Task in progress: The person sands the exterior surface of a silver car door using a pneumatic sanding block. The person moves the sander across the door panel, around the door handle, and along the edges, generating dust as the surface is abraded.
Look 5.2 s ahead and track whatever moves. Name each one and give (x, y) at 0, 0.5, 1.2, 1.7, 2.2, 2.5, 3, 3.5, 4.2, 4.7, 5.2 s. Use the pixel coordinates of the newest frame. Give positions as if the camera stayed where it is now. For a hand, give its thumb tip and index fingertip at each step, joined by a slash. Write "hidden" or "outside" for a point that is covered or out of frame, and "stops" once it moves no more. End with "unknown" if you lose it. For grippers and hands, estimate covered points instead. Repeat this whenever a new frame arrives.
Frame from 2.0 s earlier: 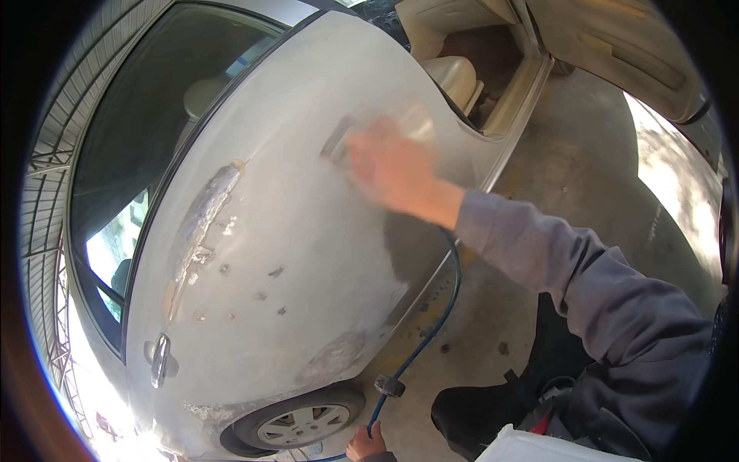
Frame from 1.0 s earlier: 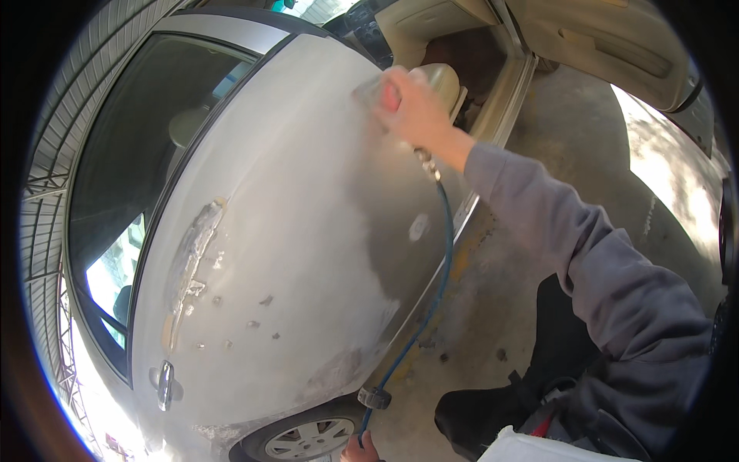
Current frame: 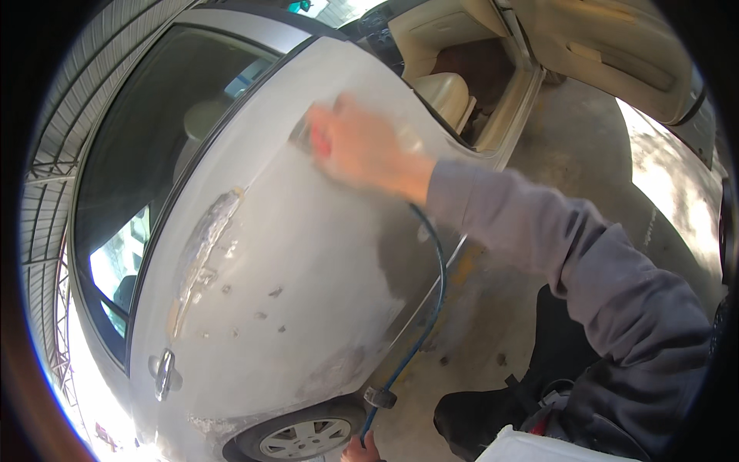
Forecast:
pneumatic sander with red knob: (316, 136) (423, 120) (410, 151) (444, 117) (423, 116) (371, 186) (376, 196) (396, 181) (374, 225) (446, 146) (353, 278)
blue air hose: (418, 345) (425, 342) (427, 350) (429, 338) (431, 339) (430, 362) (431, 365) (431, 358) (429, 364) (428, 331) (427, 369)
left hand: (369, 431)/(361, 434) (379, 450)/(365, 438) (377, 439)/(365, 441) (374, 431)/(362, 432) (370, 432)/(361, 433) (373, 437)/(362, 436) (376, 440)/(365, 436) (378, 438)/(367, 435) (378, 432)/(368, 445) (374, 422)/(366, 434) (398, 413)/(389, 420)
right hand: (325, 150)/(327, 134) (408, 135)/(419, 112) (405, 159)/(409, 140) (426, 130)/(437, 111) (415, 128)/(423, 112) (381, 193)/(384, 184) (391, 199)/(389, 190) (400, 190)/(401, 180) (386, 247)/(380, 240) (437, 156)/(447, 133) (370, 293)/(362, 293)

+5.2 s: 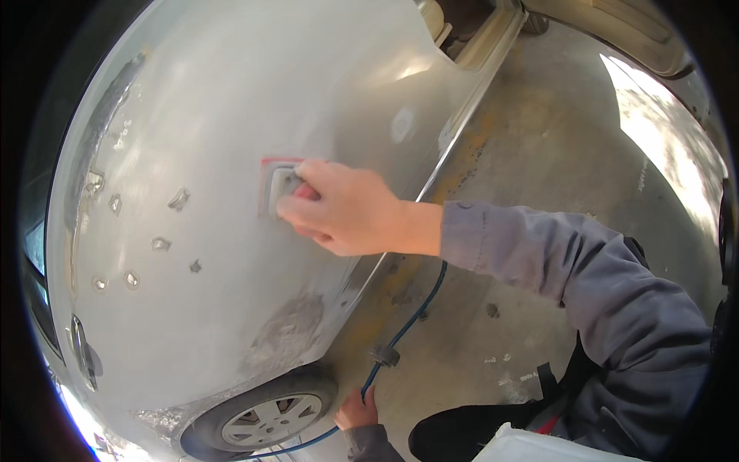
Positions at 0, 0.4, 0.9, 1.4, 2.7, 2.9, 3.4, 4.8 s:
pneumatic sander with red knob: (289, 189) (408, 55) (334, 113) (339, 91) (391, 80) (424, 77) (450, 76) (436, 99)
blue air hose: (404, 329) (421, 294) (407, 321) (407, 318) (435, 313) (443, 307) (437, 291) (434, 292)
left hand: (371, 388)/(361, 398) (367, 386)/(358, 393) (367, 389)/(356, 390) (367, 385)/(356, 386) (387, 392)/(373, 397) (395, 392)/(377, 395) (394, 382)/(370, 388) (388, 380)/(363, 387)
right hand: (315, 213)/(302, 210) (398, 69)/(407, 44) (338, 144)/(333, 130) (351, 111)/(349, 92) (387, 105)/(390, 90) (412, 87)/(420, 70) (432, 82)/(446, 66) (424, 99)/(442, 81)

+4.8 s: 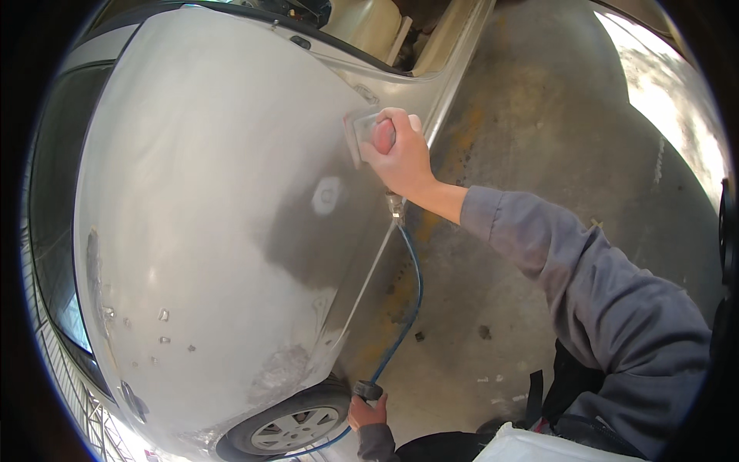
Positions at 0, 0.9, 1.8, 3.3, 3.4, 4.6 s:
pneumatic sander with red knob: (375, 136) (276, 268) (280, 185) (318, 232) (332, 188) (315, 176)
blue air hose: (403, 333) (396, 377) (386, 365) (395, 366) (396, 358) (397, 355)
left hand: (385, 395)/(363, 400) (404, 399)/(379, 405) (399, 395)/(371, 401) (403, 396)/(365, 390) stops
right hand: (362, 140)/(378, 112) (295, 286)/(284, 285) (287, 203)/(272, 196) (323, 239)/(311, 235) (333, 200)/(327, 180) (320, 188)/(317, 176)

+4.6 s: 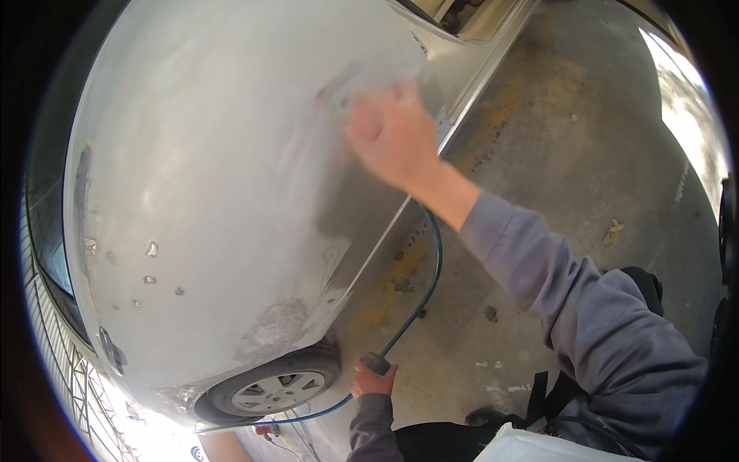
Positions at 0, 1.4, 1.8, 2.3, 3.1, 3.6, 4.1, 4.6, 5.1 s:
pneumatic sander with red knob: (356, 107) (428, 79) (400, 96) (366, 156) (448, 78) (433, 87) (430, 127) (436, 114) (455, 101)
blue air hose: (408, 323) (414, 304) (414, 309) (408, 325) (418, 295) (420, 300) (421, 313) (422, 310) (414, 304)
right hand: (358, 122)/(358, 107) (416, 94)/(427, 71) (398, 114)/(405, 89) (374, 172)/(371, 158) (436, 91)/(452, 71) (421, 103)/(442, 82) (419, 126)/(441, 106) (425, 118)/(448, 98) (435, 112)/(459, 99)

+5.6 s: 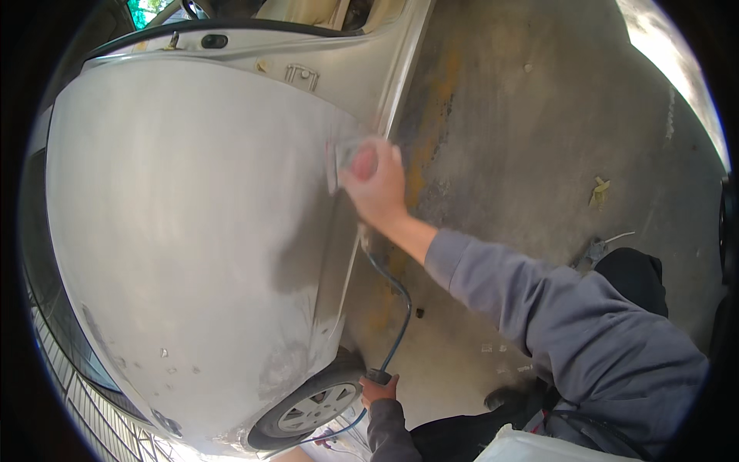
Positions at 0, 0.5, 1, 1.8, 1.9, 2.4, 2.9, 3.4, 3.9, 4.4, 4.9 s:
pneumatic sander with red knob: (356, 163) (354, 160) (343, 211) (354, 167) (338, 210) (310, 299) (338, 165) (297, 294) (298, 265) (274, 260) (257, 272)
blue air hose: (403, 329) (404, 332) (395, 352) (390, 335) (390, 346) (394, 364) (387, 339) (391, 359) (384, 362) (379, 365) (378, 368)
right hand: (345, 168)/(363, 143) (345, 164)/(362, 137) (340, 223)/(343, 205) (348, 181)/(352, 157) (339, 220)/(336, 202) (323, 311)/(316, 313) (330, 179)/(331, 157) (312, 306)/(302, 310) (311, 273)/(301, 274) (288, 270)/(274, 271) (278, 285)/(267, 291)

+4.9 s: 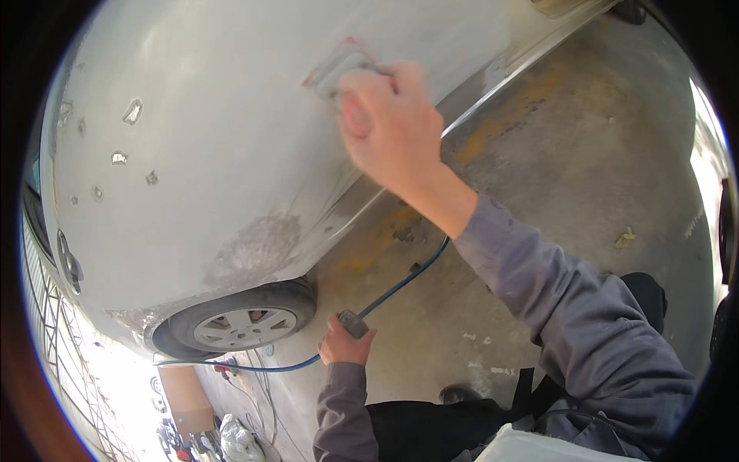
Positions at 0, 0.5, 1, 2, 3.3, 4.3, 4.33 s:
pneumatic sander with red knob: (345, 87) (350, 90) (429, 100) (406, 120) (469, 46) (433, 96) (434, 90)
blue air hose: (381, 299) (377, 302) (390, 294) (391, 298) (413, 268) (400, 290) (401, 287)
right hand: (350, 122)/(345, 112) (353, 126)/(346, 114) (413, 116)/(429, 96) (402, 135)/(415, 117) (448, 59)/(471, 40) (423, 108)/(443, 81) (424, 104)/(444, 78)

